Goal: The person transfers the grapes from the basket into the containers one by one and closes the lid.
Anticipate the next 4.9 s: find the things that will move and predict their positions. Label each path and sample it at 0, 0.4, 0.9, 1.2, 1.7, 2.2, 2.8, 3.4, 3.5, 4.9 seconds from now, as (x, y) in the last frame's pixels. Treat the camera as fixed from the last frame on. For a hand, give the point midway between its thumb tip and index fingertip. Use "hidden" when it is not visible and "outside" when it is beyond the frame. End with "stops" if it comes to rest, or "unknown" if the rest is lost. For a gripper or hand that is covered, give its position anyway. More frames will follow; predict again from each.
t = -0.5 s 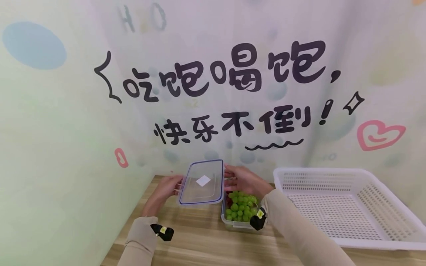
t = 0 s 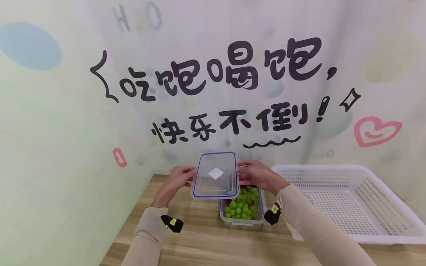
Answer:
clear plastic lid with blue rim: (216, 175) (227, 170) (233, 160) (235, 154) (242, 151) (246, 162) (244, 178) (242, 189) (242, 189) (242, 193)
left hand: (197, 170) (206, 164) (211, 157) (213, 152) (219, 153) (223, 162) (221, 176) (222, 181) (224, 179) (227, 180)
right hand: (235, 167) (246, 163) (253, 154) (255, 152) (260, 155) (264, 165) (258, 174) (255, 181) stops

